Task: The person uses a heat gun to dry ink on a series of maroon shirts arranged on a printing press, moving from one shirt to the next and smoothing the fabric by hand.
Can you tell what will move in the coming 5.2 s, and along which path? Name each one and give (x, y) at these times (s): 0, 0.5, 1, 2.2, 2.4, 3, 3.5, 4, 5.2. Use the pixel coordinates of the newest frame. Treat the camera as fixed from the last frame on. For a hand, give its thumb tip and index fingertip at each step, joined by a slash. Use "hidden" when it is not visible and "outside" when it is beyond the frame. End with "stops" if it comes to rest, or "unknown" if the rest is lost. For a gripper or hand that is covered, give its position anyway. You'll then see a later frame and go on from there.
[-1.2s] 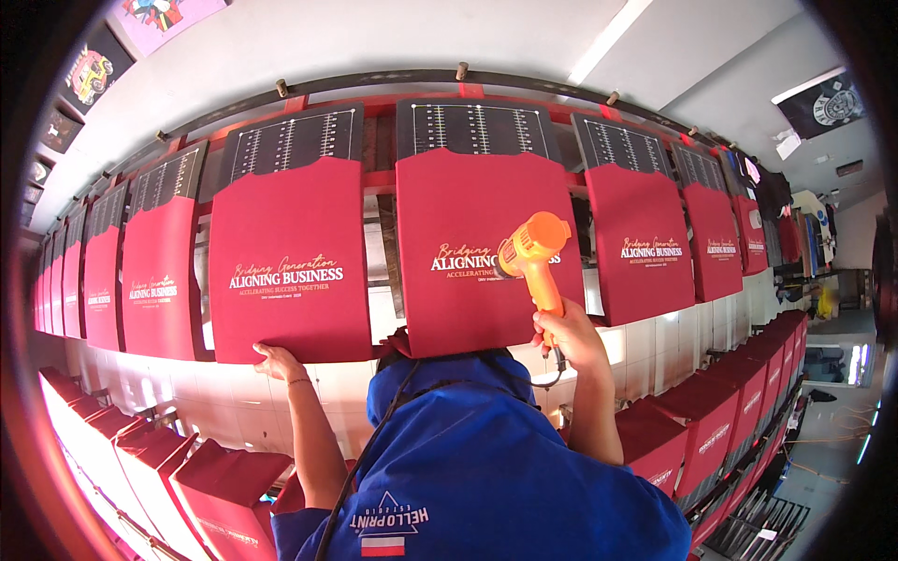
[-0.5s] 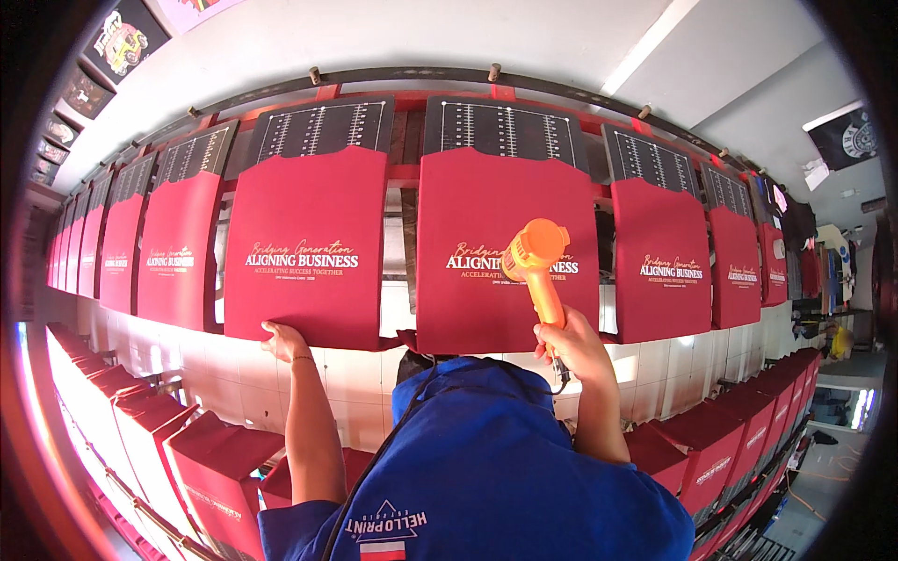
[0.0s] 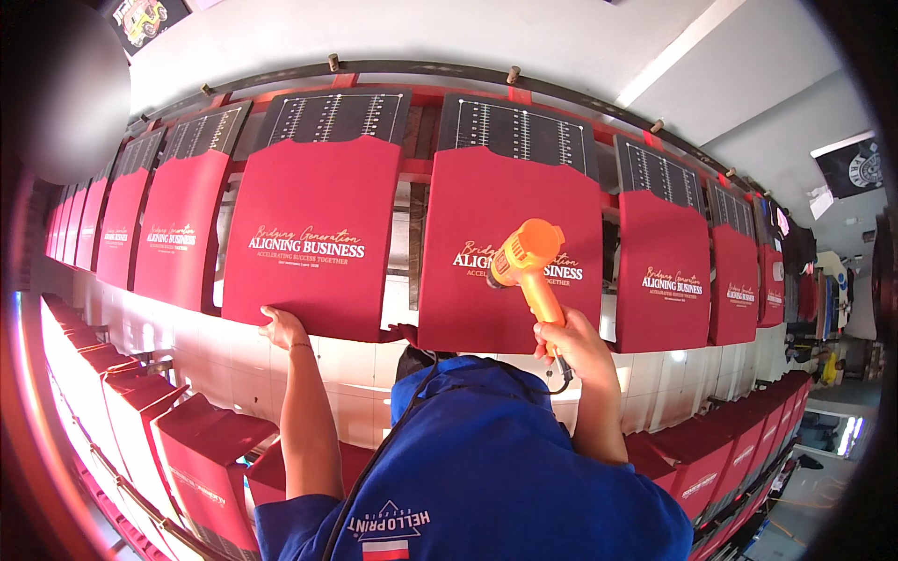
orange heat gun: (530, 265) (521, 261) (506, 259) (291, 226) (235, 208) (226, 211) (228, 210) (235, 204) (251, 208)
left hand: (261, 305)/(263, 328) (263, 304)/(265, 329) (263, 304)/(264, 326) (204, 311)/(197, 312) (182, 283)/(187, 300) (177, 285)/(172, 310) stops
right hand: (537, 328)/(533, 318) (530, 323)/(526, 316) (515, 323)/(515, 317) (301, 283)/(314, 281) (242, 255)/(253, 258) (229, 258)/(240, 256) (230, 256)/(242, 255) (239, 248)/(249, 246) (250, 261)/(260, 257)

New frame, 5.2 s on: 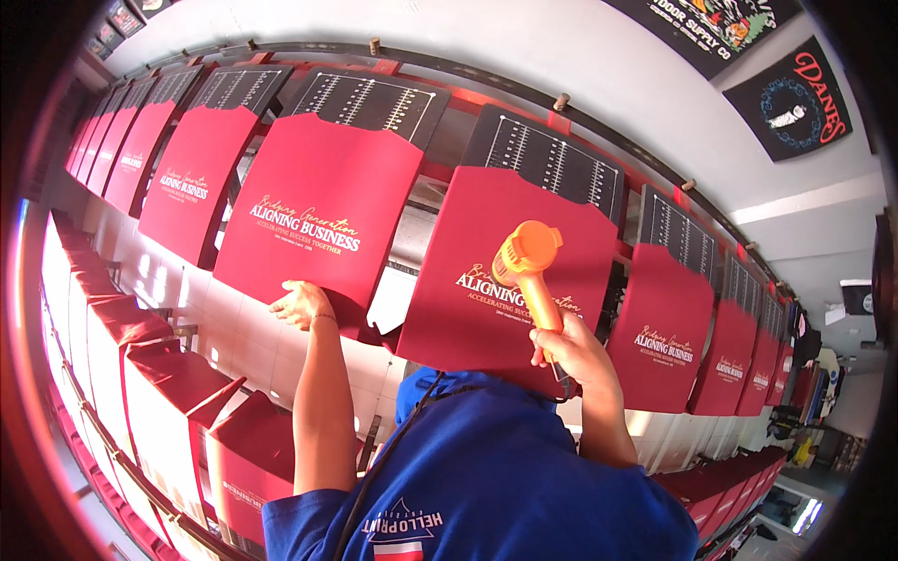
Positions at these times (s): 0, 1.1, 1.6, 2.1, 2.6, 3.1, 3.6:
orange heat gun: (529, 266) (545, 275) (542, 289) (580, 281) (571, 284) (578, 292) (592, 296)
left hand: (285, 283)/(270, 312) (379, 380)/(384, 390) (374, 387)/(379, 397) (369, 388)/(374, 399) (367, 388)/(372, 400) (411, 317)/(407, 321) (480, 301)/(476, 263)
right hand: (533, 332)/(533, 325) (543, 337)/(545, 339) (541, 353)/(543, 354) (568, 337)/(568, 340) (564, 342)/(563, 344) (565, 348)/(564, 349) (576, 350)/(575, 348)

